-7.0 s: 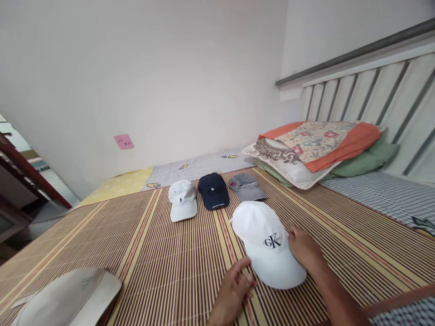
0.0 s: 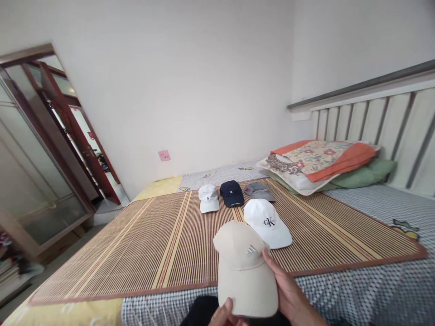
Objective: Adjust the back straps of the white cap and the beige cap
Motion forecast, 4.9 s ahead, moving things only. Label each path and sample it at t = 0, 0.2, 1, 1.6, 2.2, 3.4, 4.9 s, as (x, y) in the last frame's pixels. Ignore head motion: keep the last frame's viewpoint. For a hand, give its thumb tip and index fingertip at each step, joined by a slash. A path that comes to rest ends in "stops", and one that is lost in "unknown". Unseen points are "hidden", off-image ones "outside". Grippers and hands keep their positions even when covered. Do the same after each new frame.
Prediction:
beige Adidas cap: (245, 265) (245, 268) (238, 274) (241, 273) (242, 268) (239, 268) (243, 277)
right hand: (261, 246)/(243, 245) (260, 247)/(242, 245) (254, 254)/(237, 252) (253, 256)/(243, 243) (259, 249)/(248, 236) (265, 238)/(255, 238) (262, 262)/(250, 249)

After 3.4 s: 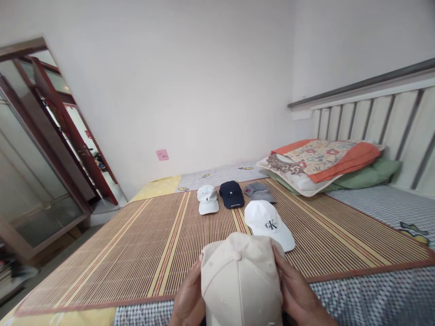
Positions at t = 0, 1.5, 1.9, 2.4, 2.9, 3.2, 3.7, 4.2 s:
beige Adidas cap: (241, 281) (246, 293) (247, 295) (246, 306) (232, 315) (226, 313) (229, 314) (223, 310)
left hand: (208, 258)/(212, 260) (219, 269)/(222, 271) (211, 257)/(217, 257) (220, 265)/(219, 272) (220, 279)/(216, 288) (209, 271)/(208, 277) (215, 273)/(217, 282) (220, 278)/(222, 289)
right hand: (270, 247)/(258, 246) (267, 276)/(253, 259) (270, 269)/(254, 257) (268, 267)/(257, 274) (264, 252)/(244, 259) (249, 284)/(240, 260) (258, 248)/(244, 260) (244, 270)/(234, 282)

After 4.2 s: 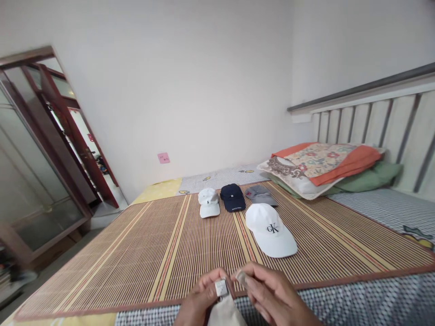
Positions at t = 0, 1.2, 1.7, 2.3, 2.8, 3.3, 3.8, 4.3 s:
beige Adidas cap: (226, 313) (240, 315) (247, 318) (254, 314) (253, 309) (252, 314) (254, 318) (254, 322)
left hand: (223, 281)/(225, 293) (241, 289)/(233, 305) (249, 295)/(253, 319) (255, 299)/(259, 312) (246, 290)/(251, 306) (243, 294)/(240, 307) (249, 304)/(246, 319) (252, 318)/(245, 323)
right hand: (247, 272)/(237, 285) (241, 283)/(253, 303) (243, 285)/(238, 289) (251, 274)/(239, 273) (255, 272)/(247, 281) (266, 284)/(274, 302) (266, 295)/(276, 309) (263, 294)/(269, 312)

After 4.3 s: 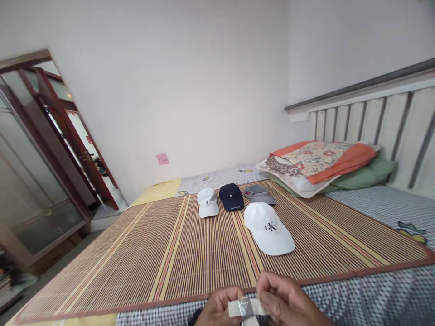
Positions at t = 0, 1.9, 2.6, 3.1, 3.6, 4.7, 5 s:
beige Adidas cap: (249, 317) (243, 310) stops
left hand: (247, 313)/(240, 318) (220, 279)/(229, 288) (223, 275)/(228, 283) (225, 281)/(226, 291) (225, 290)/(229, 284) (234, 289)/(230, 283) (238, 286)/(232, 284)
right hand: (257, 289)/(264, 307) (266, 286)/(264, 297) (268, 275)/(264, 284) (267, 272)/(263, 281) (267, 273)/(264, 285) (255, 313)/(242, 277) (248, 301)/(238, 288)

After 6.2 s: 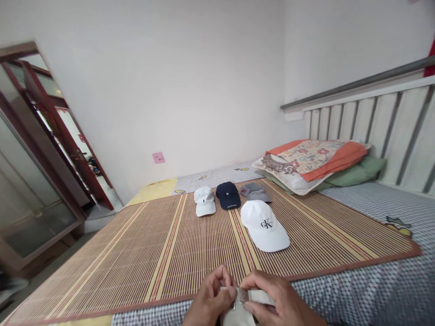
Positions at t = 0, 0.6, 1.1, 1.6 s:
left hand: (237, 289)/(227, 292) (236, 283)/(227, 290) (242, 293)/(238, 299) (239, 280)/(237, 299)

